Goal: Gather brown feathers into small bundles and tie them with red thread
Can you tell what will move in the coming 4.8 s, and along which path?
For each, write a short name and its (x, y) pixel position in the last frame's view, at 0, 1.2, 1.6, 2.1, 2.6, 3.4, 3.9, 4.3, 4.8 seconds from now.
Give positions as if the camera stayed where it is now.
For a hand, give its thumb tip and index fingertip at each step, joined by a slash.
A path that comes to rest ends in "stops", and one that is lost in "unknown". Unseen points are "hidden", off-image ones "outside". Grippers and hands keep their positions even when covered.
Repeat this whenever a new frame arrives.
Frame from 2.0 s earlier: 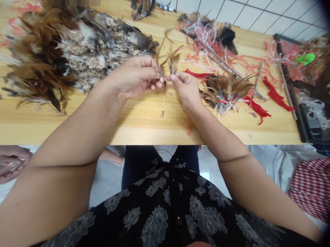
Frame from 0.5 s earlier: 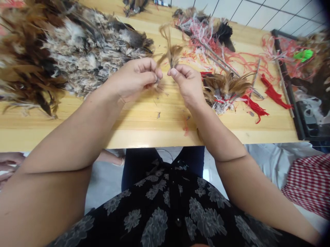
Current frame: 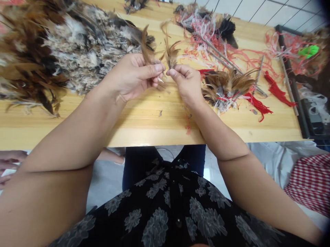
small bundle of brown feathers: (171, 56) (167, 63) (164, 66) (164, 64) (163, 61) (158, 63) (155, 57) (154, 52) (154, 54)
left hand: (167, 74)/(159, 70) (159, 73)/(154, 63) (159, 75)/(155, 63) (162, 73)/(153, 70) (162, 76)/(155, 74) (170, 76)/(158, 77) (174, 63)/(156, 72) (172, 60)/(154, 71) (174, 60)/(155, 72)
right hand: (160, 64)/(167, 77) (156, 69)/(166, 82) (153, 74)/(164, 85) (152, 71)/(163, 84) (153, 73)/(167, 84) (156, 82)/(159, 85) (150, 76)/(158, 83) stops

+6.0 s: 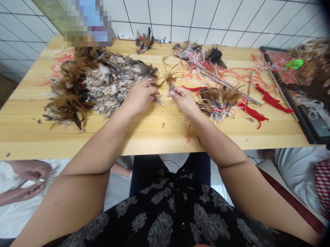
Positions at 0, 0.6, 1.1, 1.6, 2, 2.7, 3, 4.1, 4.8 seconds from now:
small bundle of brown feathers: (170, 80) (172, 79) (167, 85) (164, 88) (165, 88) (168, 84) (165, 84) (161, 83) (168, 80)
thin brown feather: (156, 98) (163, 95) (162, 97) hidden hidden hidden hidden hidden hidden
left hand: (151, 99)/(157, 97) (154, 96)/(157, 96) (156, 97)/(158, 97) (157, 93)/(158, 98) (161, 92)/(161, 91) (166, 98)/(162, 96) (163, 96)/(160, 96) (170, 95)/(158, 95) (144, 91)/(147, 90)
right hand: (166, 92)/(168, 97) (164, 87)/(167, 95) (163, 95)/(167, 101) (163, 99)/(166, 102) (163, 99)/(167, 103) (162, 93)/(169, 100) (161, 95)/(167, 100) (152, 94)/(162, 102) (160, 89)/(168, 97)

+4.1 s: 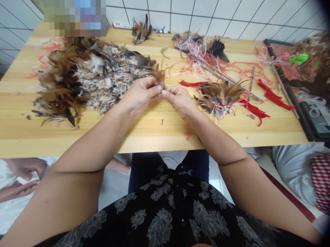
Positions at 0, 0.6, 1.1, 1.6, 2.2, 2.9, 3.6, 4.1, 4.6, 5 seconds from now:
small bundle of brown feathers: (159, 77) (167, 74) (169, 72) (167, 76) (166, 79) (171, 75) (173, 72) (165, 80) (166, 79) (176, 69)
brown feather with pale base: hidden hidden (152, 82) (157, 87) (156, 82) (164, 99) (161, 77) hidden hidden hidden
brown feather with grey base: hidden hidden hidden hidden hidden (167, 106) (162, 98) (162, 98) (162, 98) (164, 101)
left hand: (169, 90)/(156, 90) (142, 85)/(145, 84) (150, 85)/(150, 86) (161, 79)/(152, 83) (160, 72)/(154, 82) (164, 97)/(163, 97) (159, 87)/(160, 90) (161, 86)/(160, 91) (162, 84)/(159, 83) (161, 101)/(168, 101)
right hand: (150, 88)/(161, 97) (159, 84)/(167, 92) (162, 83)/(166, 91) (157, 86)/(163, 93) (155, 87)/(165, 95) (162, 82)/(168, 91) (163, 78)/(169, 89) (157, 89)/(164, 96) (154, 86)/(166, 95) (167, 80)/(169, 87)

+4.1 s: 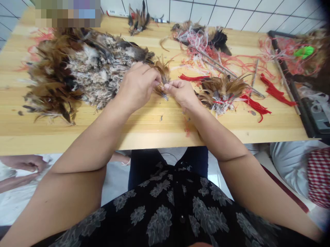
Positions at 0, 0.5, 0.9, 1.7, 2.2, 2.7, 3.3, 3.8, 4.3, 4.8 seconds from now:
small bundle of brown feathers: (164, 73) (165, 73) (176, 62) (174, 64) (173, 65) (164, 68) (164, 71) (160, 68) (163, 68) (168, 61)
brown feather with grey base: (162, 93) (162, 93) (163, 96) (158, 90) (160, 82) hidden hidden hidden hidden hidden
left hand: (160, 80)/(159, 86) (161, 78)/(158, 77) (160, 96)/(167, 97) (157, 98)/(148, 98) (152, 91)/(148, 91) (165, 81)/(157, 84) (175, 83)/(159, 84) (171, 84)/(158, 87) (170, 82)/(162, 84) (173, 76)/(168, 77)
right hand: (155, 84)/(163, 91) (153, 81)/(165, 90) (166, 74)/(168, 82) (163, 72)/(169, 84) (162, 73)/(170, 84) (153, 78)/(164, 90) (151, 87)/(163, 91) (151, 85)/(160, 90) (158, 82)/(163, 87) (165, 75)/(169, 81)

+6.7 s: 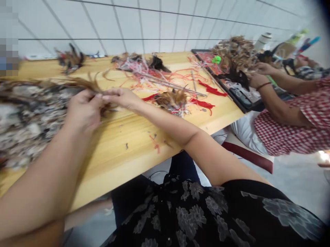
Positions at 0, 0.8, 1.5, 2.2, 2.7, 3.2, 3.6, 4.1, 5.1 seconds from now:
small bundle of brown feathers: (92, 86) (116, 80) (110, 84) (110, 96) (109, 97) (111, 84) (106, 90) (98, 90) (90, 91)
left hand: (112, 91)/(100, 96) (112, 97)/(108, 95) (109, 106)/(114, 104) (110, 105)/(113, 107) (111, 102)/(110, 108) (98, 93)/(96, 98) (116, 102)/(115, 108) (110, 96)/(108, 106) (108, 91)/(101, 104)

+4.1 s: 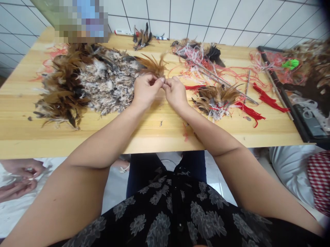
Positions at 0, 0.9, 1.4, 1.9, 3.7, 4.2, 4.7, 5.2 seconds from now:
small bundle of brown feathers: (156, 69) (152, 67) (154, 68) (157, 69) (200, 52) (195, 54) (189, 54) (185, 63)
left hand: (162, 77)/(158, 85) (164, 71)/(154, 81) (166, 76)/(153, 83) (169, 81)/(157, 86) (166, 76)/(165, 76) (172, 80)/(168, 74) (165, 59)/(164, 51) (176, 69)/(171, 64)
right hand: (161, 83)/(159, 88) (149, 82)/(161, 86) (150, 82)/(160, 88) (150, 80)/(161, 87) (192, 66)/(192, 76) (192, 67)/(189, 75) (187, 67)/(186, 76) (183, 71)/(184, 80)

